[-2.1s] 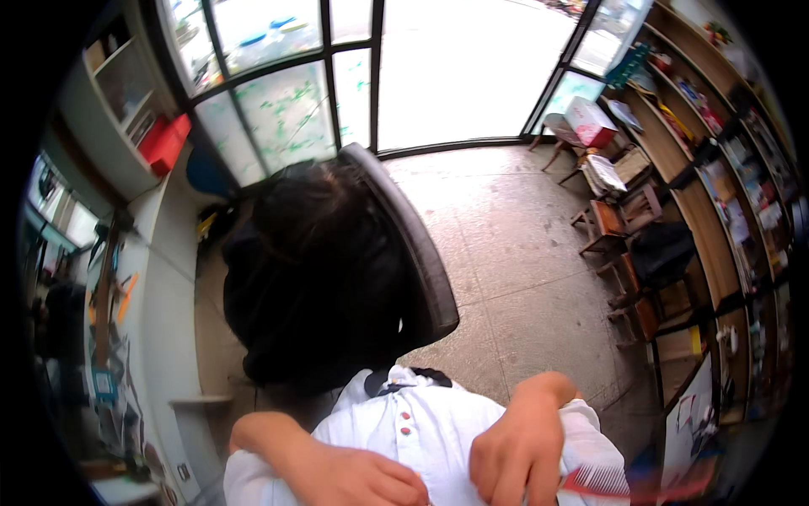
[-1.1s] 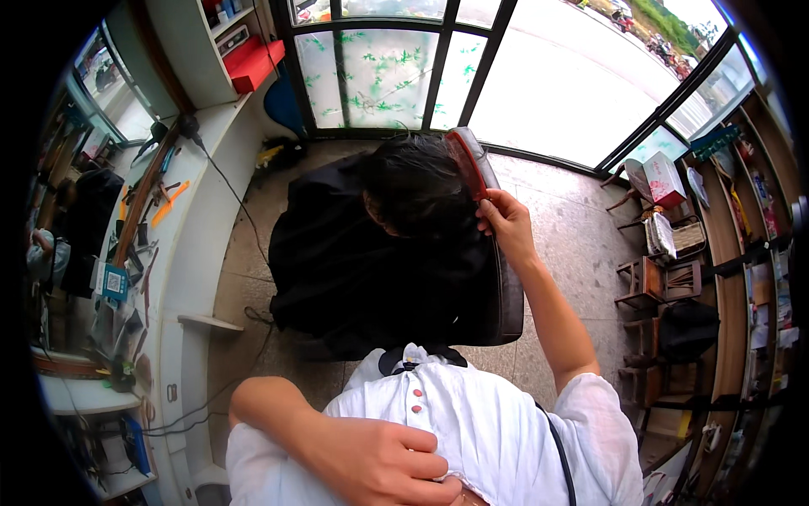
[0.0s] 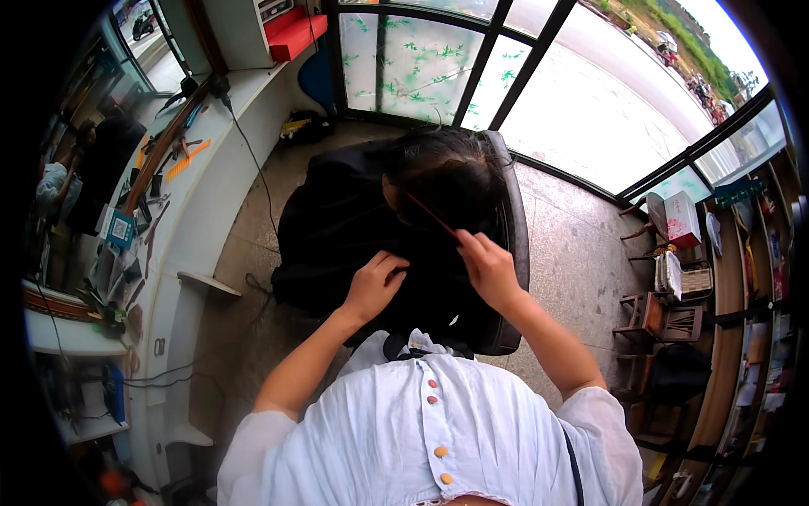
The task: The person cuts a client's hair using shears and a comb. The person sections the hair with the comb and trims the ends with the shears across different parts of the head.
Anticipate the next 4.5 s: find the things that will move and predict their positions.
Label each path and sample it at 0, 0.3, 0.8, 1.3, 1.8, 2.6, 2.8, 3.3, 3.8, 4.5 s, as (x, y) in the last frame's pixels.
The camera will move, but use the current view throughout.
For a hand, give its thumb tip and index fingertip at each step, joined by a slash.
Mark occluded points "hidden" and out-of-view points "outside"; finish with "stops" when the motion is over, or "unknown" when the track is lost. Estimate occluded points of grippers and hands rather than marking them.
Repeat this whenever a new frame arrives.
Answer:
red comb with black handle: (431, 214) (419, 243) (417, 265) (408, 230) (399, 193) (446, 248) (439, 266) (431, 244) (471, 235) (446, 223)
left hand: (402, 275)/(404, 266) (359, 296)/(361, 289) (366, 303)/(368, 297) (365, 246)/(369, 243) (349, 177)/(356, 171) (379, 199)/(381, 193) (386, 220)/(385, 213) (367, 302)/(367, 295) (368, 358)/(368, 351) (378, 413)/(377, 408)
right hand: (463, 249)/(458, 231) (462, 265)/(449, 246) (455, 280)/(439, 265) (437, 281)/(427, 268) (427, 236)/(421, 218) (477, 268)/(461, 248) (486, 275)/(466, 258) (483, 246)/(470, 238) (508, 239)/(489, 231) (496, 223)/(482, 215)

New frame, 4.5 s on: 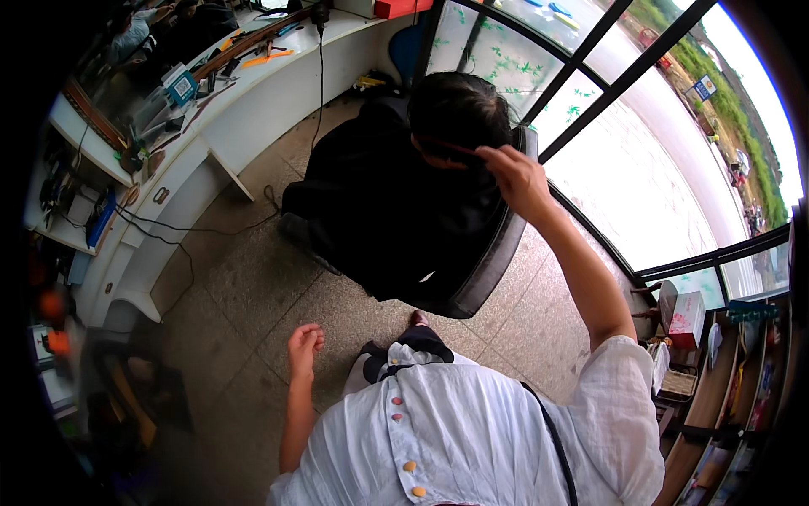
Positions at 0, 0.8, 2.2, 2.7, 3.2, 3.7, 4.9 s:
red comb with black handle: (447, 147) (472, 103) (477, 102) (434, 76) (436, 86) (434, 83) (435, 78)
left hand: (313, 331)/(314, 326) (408, 292)/(408, 286) (467, 133)/(461, 120) (445, 188)/(437, 182) (410, 123)/(399, 119) (448, 110)/(439, 105) (440, 114)/(430, 109)
right hand: (493, 167)/(481, 150) (511, 122)/(503, 107) (507, 111)/(502, 100) (457, 88)/(448, 89) (465, 94)/(456, 92) (466, 87)/(458, 82) (468, 87)/(457, 82)

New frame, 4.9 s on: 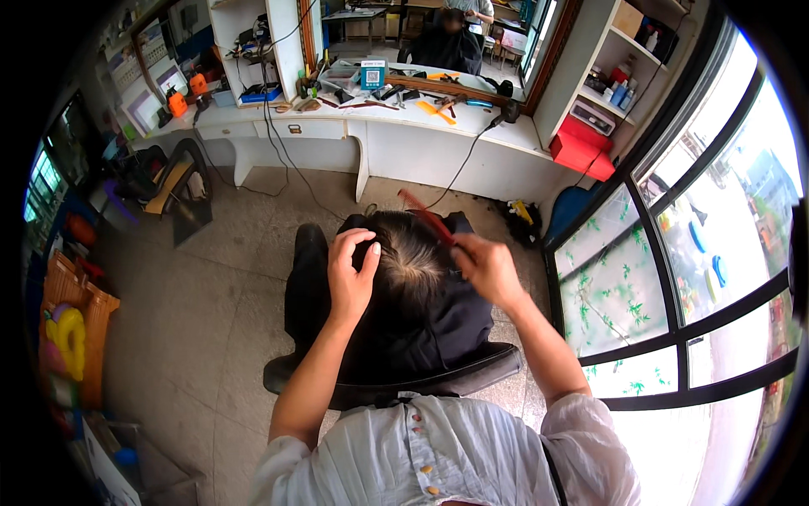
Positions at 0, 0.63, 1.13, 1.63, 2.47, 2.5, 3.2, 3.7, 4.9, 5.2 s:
red comb with black handle: (429, 219) (433, 227) (395, 244) (392, 248) (434, 265) (433, 271) (383, 217) (423, 263) (346, 210) (397, 255)
left hand: (374, 247)/(371, 236) (362, 247)/(358, 238) (356, 247)/(351, 235) (336, 316)/(315, 296) (305, 371)/(298, 355) (305, 370)/(298, 355) (354, 370)/(341, 354) (355, 377)/(341, 365) (391, 374)/(379, 362) (391, 374)/(380, 363)
right hand: (456, 254)/(454, 242) (450, 267)/(447, 259) (446, 257)/(441, 243) (439, 276)/(435, 262) (468, 258)/(451, 251) (467, 260)/(450, 253) (405, 222)/(398, 218) (440, 249)/(433, 245) (365, 216)/(359, 214) (411, 252)/(407, 252)

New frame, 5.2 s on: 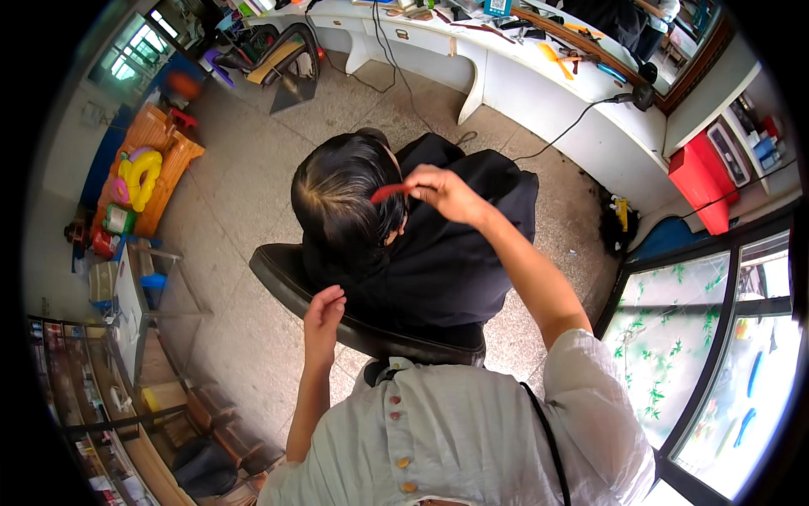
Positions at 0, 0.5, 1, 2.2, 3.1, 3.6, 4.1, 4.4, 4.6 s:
red comb with black handle: (392, 191) (427, 151) (369, 243) (344, 252) (328, 204) (325, 177) (325, 170) (376, 193) (375, 191)
left hand: (339, 305)/(338, 290) (348, 306)/(346, 291) (369, 287)/(363, 268) (328, 329)/(322, 310) (236, 336)/(230, 323) (228, 273)/(229, 263) (246, 228)/(251, 221) (240, 190)/(246, 183) (242, 184)/(248, 178)
right hand: (411, 194)/(405, 192) (426, 181)/(423, 176) (417, 225)/(396, 218) (394, 273)/(368, 254) (347, 247)/(344, 229) (321, 225)/(327, 214) (307, 217)/(318, 209) (352, 229)/(365, 230) (339, 237)/(346, 239)

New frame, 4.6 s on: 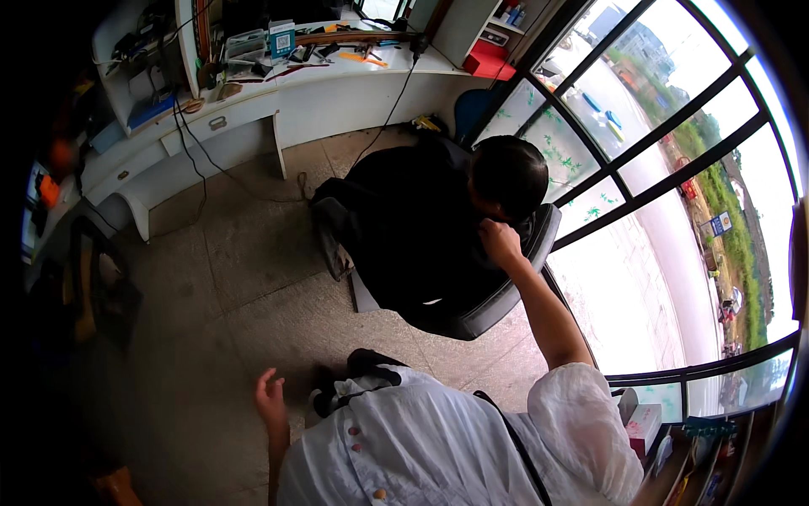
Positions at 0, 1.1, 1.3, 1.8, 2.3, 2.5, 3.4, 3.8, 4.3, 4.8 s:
red comb with black handle: (514, 163) (530, 151) (527, 160) (519, 180) (500, 161) (460, 159) (313, 167) (228, 137) (220, 114) (215, 90)
left hand: (276, 381)/(272, 370) (324, 263)/(329, 255) (319, 247)/(327, 241) (302, 230)/(310, 225) (325, 219)/(332, 212) (327, 221)/(332, 213) (332, 173)/(351, 185) (227, 143)/(245, 156) (219, 125)/(224, 125) (219, 97)/(222, 97)
right hand: (482, 231)/(483, 229) (531, 175)/(535, 161) (481, 190)/(489, 171) (531, 215)/(531, 200) (508, 200)/(511, 184) (493, 213)/(494, 204) (336, 192)/(327, 197) (304, 169)/(301, 173) (292, 84)/(292, 87) (283, 75)/(295, 77)

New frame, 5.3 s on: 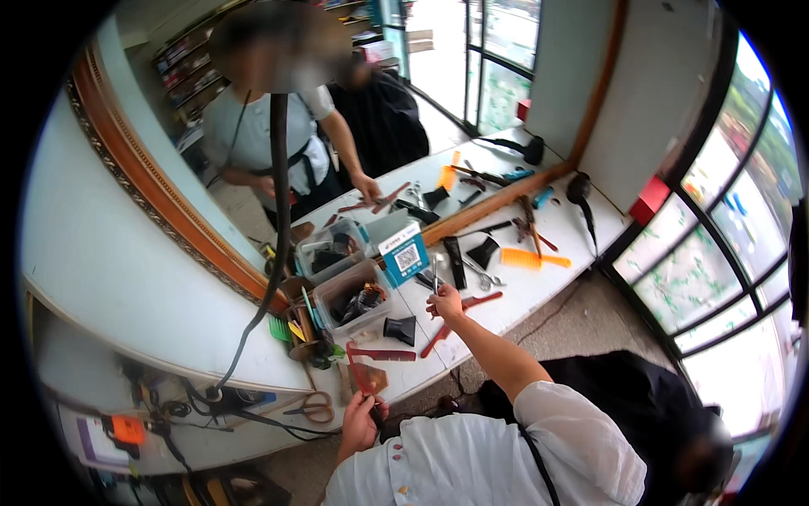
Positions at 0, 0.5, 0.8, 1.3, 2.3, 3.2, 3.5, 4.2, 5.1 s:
red comb with black handle: (356, 371) (449, 400) (543, 444) (673, 476) (715, 427) (736, 409) (715, 425) (711, 431) (702, 427)
silver hair shears: (436, 277) (523, 435) outside outside (709, 494) (728, 460) (715, 478) (702, 496) (698, 503)
left hand: (369, 397)/(372, 385) (431, 425)/(439, 424) (514, 459)/(518, 459) (647, 493)/(644, 497) (697, 450)/(695, 452) (720, 433)/(716, 433) (698, 452)/(699, 444) (693, 442)/(700, 436) (691, 434)/(697, 427)
right hand: (429, 297)/(435, 293) (508, 444)/(509, 439) outside outside (693, 490)/(698, 487) (716, 459)/(716, 456) (702, 477)/(702, 472) (688, 496)/(688, 492) (684, 504)/(684, 499)

